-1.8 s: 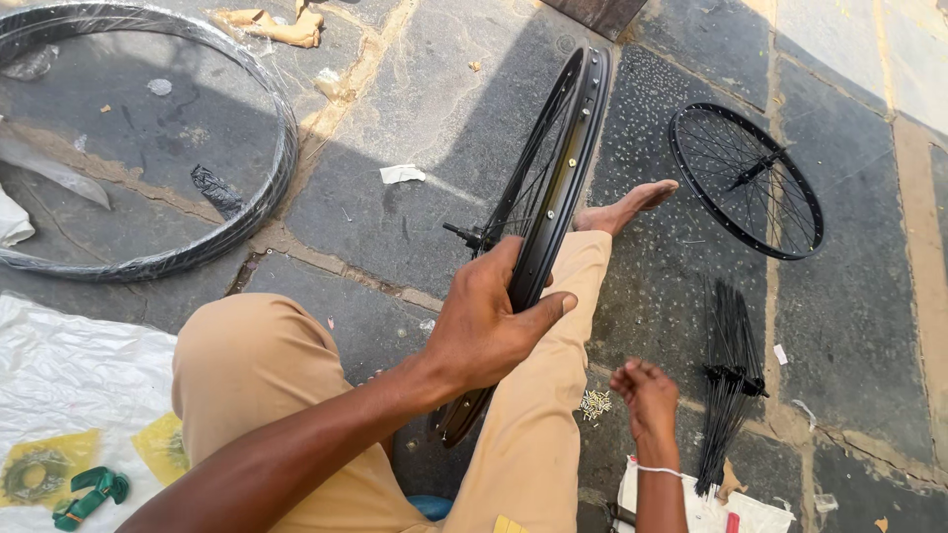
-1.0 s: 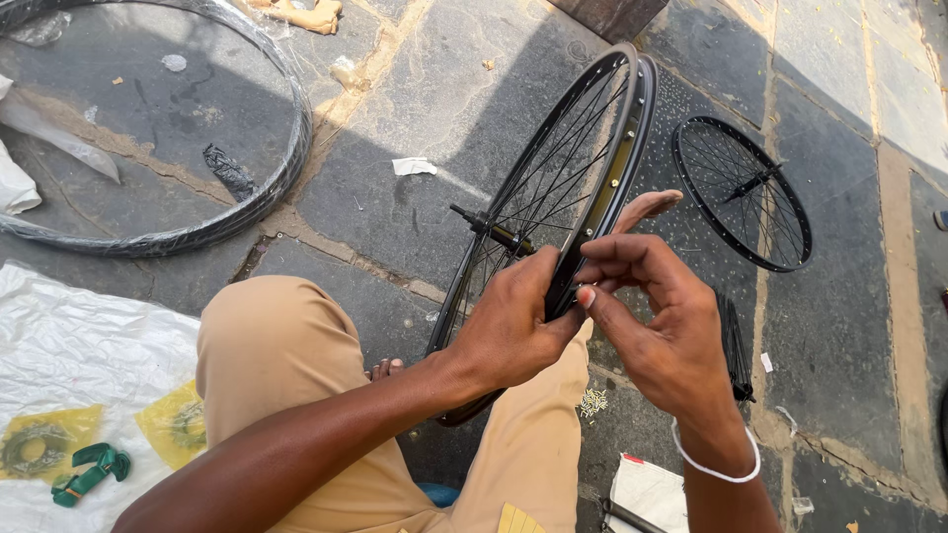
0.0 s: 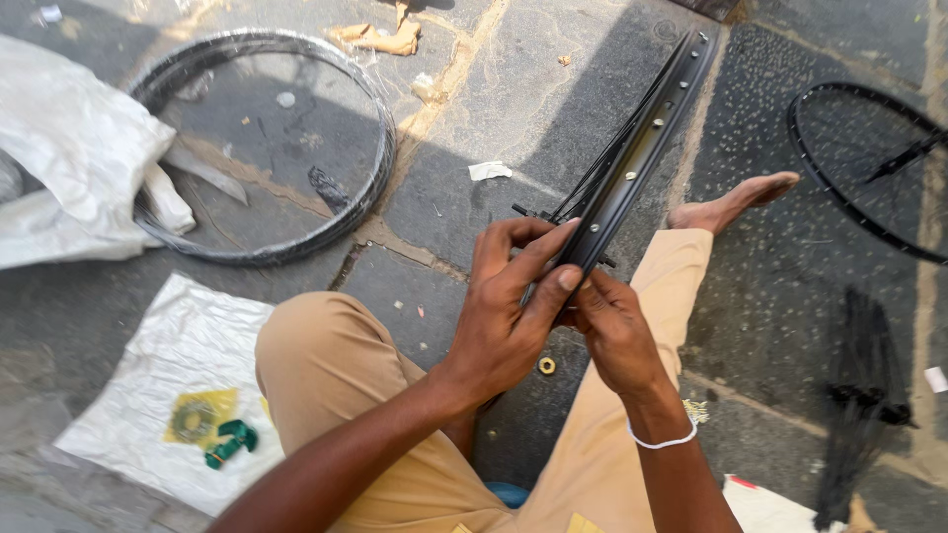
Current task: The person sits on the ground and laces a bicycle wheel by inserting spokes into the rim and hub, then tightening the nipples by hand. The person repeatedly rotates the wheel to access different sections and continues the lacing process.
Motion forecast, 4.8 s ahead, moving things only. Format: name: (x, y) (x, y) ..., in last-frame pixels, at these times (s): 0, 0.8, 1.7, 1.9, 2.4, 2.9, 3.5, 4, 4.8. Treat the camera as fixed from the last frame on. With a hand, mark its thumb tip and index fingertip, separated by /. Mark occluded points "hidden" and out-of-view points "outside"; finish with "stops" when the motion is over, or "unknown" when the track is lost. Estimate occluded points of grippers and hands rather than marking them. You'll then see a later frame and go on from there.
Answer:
black spoked bicycle wheel: (600, 222) (606, 215) (602, 227) (589, 215) (583, 210) (587, 212) (582, 218) (587, 208) (588, 212)
round metal spoke wrench: (547, 364) (547, 364) (529, 355) (525, 353) (516, 303) (490, 285) (512, 294) (506, 284) (536, 269)
left hand: (573, 274)/(572, 224) (495, 295)/(495, 255) (495, 282)/(490, 244) (490, 282)/(483, 244) (480, 281)/(473, 244) (477, 289)/(472, 250) (470, 273)/(461, 284) (473, 281)/(469, 271) (492, 255)/(490, 261)
right hand: (578, 274)/(550, 263) (507, 312)/(491, 279) (533, 348)/(534, 349) (511, 364)/(516, 363) (509, 322)/(545, 297) (492, 319)/(491, 272) (513, 315)/(508, 277) (503, 315)/(516, 291) (505, 295)/(536, 281)

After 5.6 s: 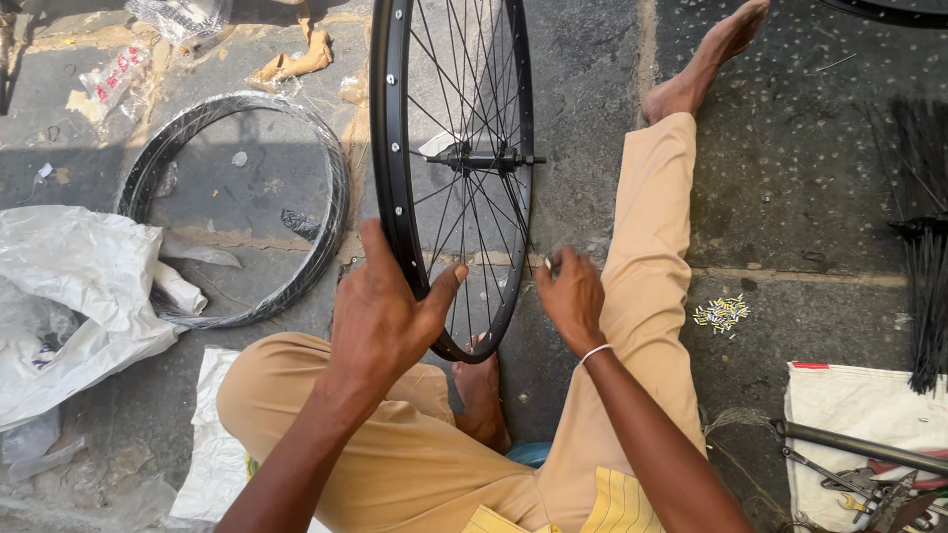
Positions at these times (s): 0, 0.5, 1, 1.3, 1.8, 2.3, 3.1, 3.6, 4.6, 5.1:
black spoked bicycle wheel: (459, 155) (474, 137) (460, 147) (469, 176) (475, 170) (465, 191) (459, 190) (495, 155) (502, 159) (486, 159)
round metal spoke wrench: (548, 264) (554, 278) (563, 300) stops
left hand: (457, 270)/(393, 238) (481, 238)/(443, 181) (494, 241)/(446, 202) (503, 259)/(461, 230) (542, 264)/(513, 236) (554, 266)/(518, 227) (439, 231)/(432, 186) (406, 254)/(405, 206) (402, 262)/(400, 221) (401, 205)/(402, 170)
right hand: (543, 266)/(557, 265) (487, 217)/(486, 191) (659, 260)/(674, 246) (747, 357)/(760, 352) (729, 290)/(723, 290) (503, 245)/(490, 182) (519, 213)/(511, 195) (439, 281)/(424, 237) (433, 238)/(400, 242) (583, 257)/(578, 249)

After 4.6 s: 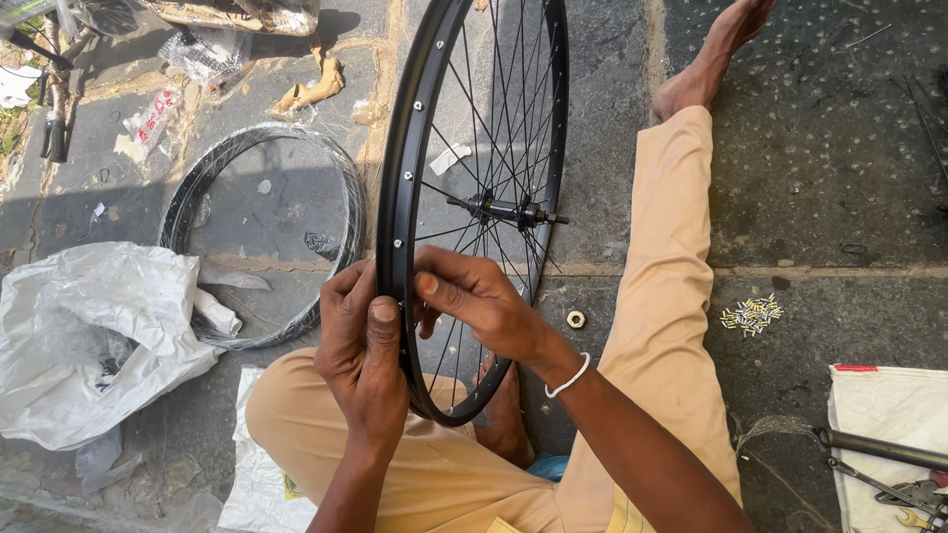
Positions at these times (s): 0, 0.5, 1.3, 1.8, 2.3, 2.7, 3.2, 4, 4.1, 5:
black spoked bicycle wheel: (477, 200) (462, 200) (449, 202) (457, 196) (466, 196) (471, 190) (471, 195) (457, 180) (455, 174) (442, 183)
round metal spoke wrench: (576, 318) (576, 318) (481, 271) (382, 288) (400, 295) (408, 288) (406, 294) (570, 343) stops
left hand: (384, 307)/(382, 265) (381, 252)/(382, 216) (369, 281)/(376, 248) (358, 291)/(365, 284) (367, 295)/(379, 296) (373, 296)/(379, 283) (376, 289)/(374, 287) (459, 235)/(437, 237) (472, 250)/(439, 232) (472, 265)/(447, 228)
right hand: (412, 283)/(382, 287) (583, 274)/(577, 267) (492, 304)/(509, 279) (415, 306)/(398, 276) (413, 308)/(405, 284) (404, 303)/(410, 271) (405, 324)/(391, 271) (577, 300)/(582, 294) (576, 264)/(577, 256) (538, 232)/(548, 237)

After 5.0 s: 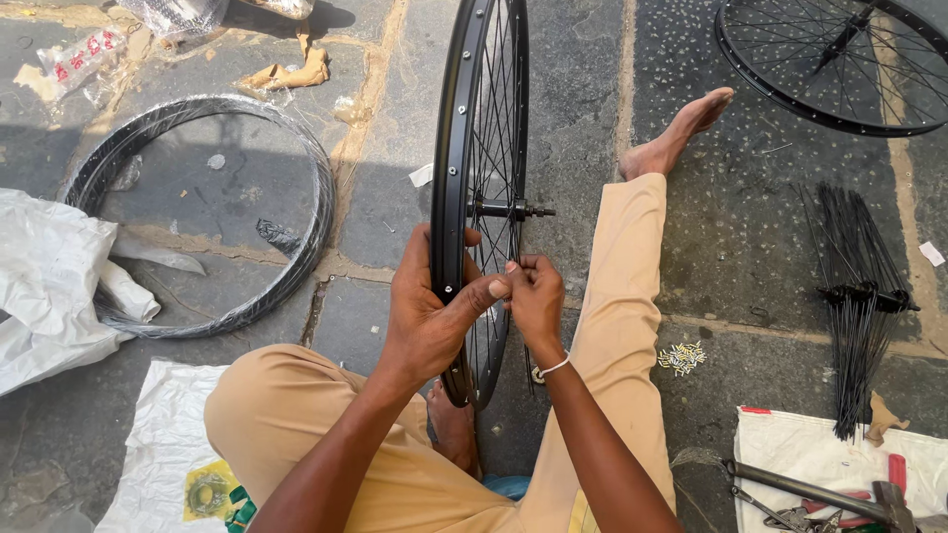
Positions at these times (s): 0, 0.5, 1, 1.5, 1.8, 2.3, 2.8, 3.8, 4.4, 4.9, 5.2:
black spoked bicycle wheel: (481, 204) (490, 201) (503, 222) (532, 199) (504, 217) (499, 240) (488, 251) (490, 212) (518, 204) (520, 194) (515, 206)
round metal spoke wrench: (538, 375) (538, 375) (538, 375) (538, 375) (538, 375) (538, 375) (538, 375) (538, 375) (538, 375) (538, 375) (530, 356)
small metal spoke nipple: (447, 289) (452, 290) (471, 319) (499, 327) hidden hidden hidden hidden hidden hidden hidden
left hand: (502, 283)/(473, 247) (508, 282)/(483, 237) (530, 299)/(495, 247) (560, 312)/(524, 275) (553, 290)/(517, 273) (583, 294)/(551, 241) (577, 305)/(552, 257) (463, 244)/(470, 202) (474, 241)/(484, 200) (465, 219)/(465, 189) (460, 210)/(462, 181)
right hand: (510, 267)/(516, 272) (510, 270)/(532, 245) (612, 292)/(615, 280) (682, 359)/(689, 369) (671, 320)/(671, 317) (561, 245)/(551, 232) (556, 266)/(537, 212) (497, 252)/(468, 225) (488, 282)/(472, 229) (548, 260)/(546, 255) (533, 376)/(538, 374)

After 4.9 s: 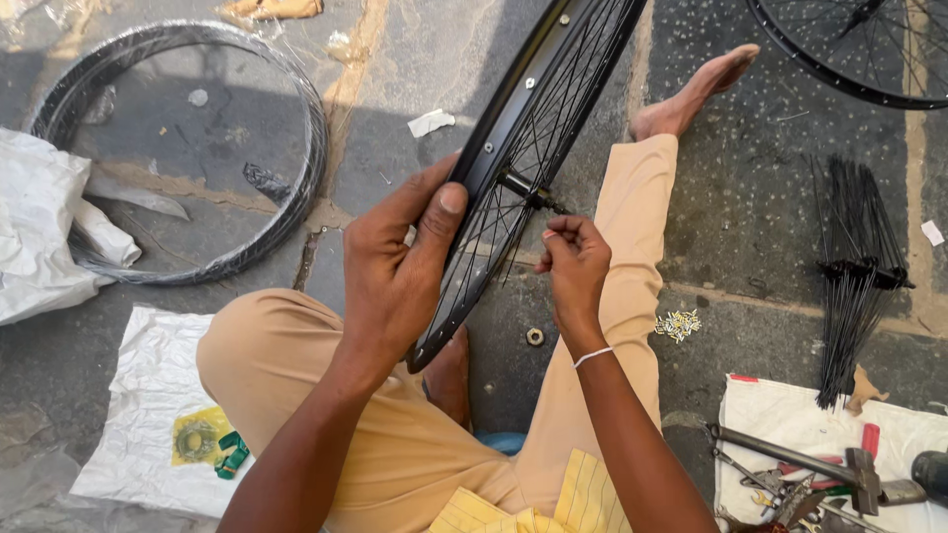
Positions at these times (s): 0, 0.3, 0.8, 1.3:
round metal spoke wrench: (535, 336) (526, 322) (506, 290) (477, 244)
left hand: (455, 197)/(458, 161) (450, 187)/(454, 152) (440, 191)/(442, 159) (428, 219)/(424, 190)
right hand: (547, 236)/(545, 231) (525, 350)/(531, 348) (519, 344)/(531, 348) (451, 267)/(493, 234)

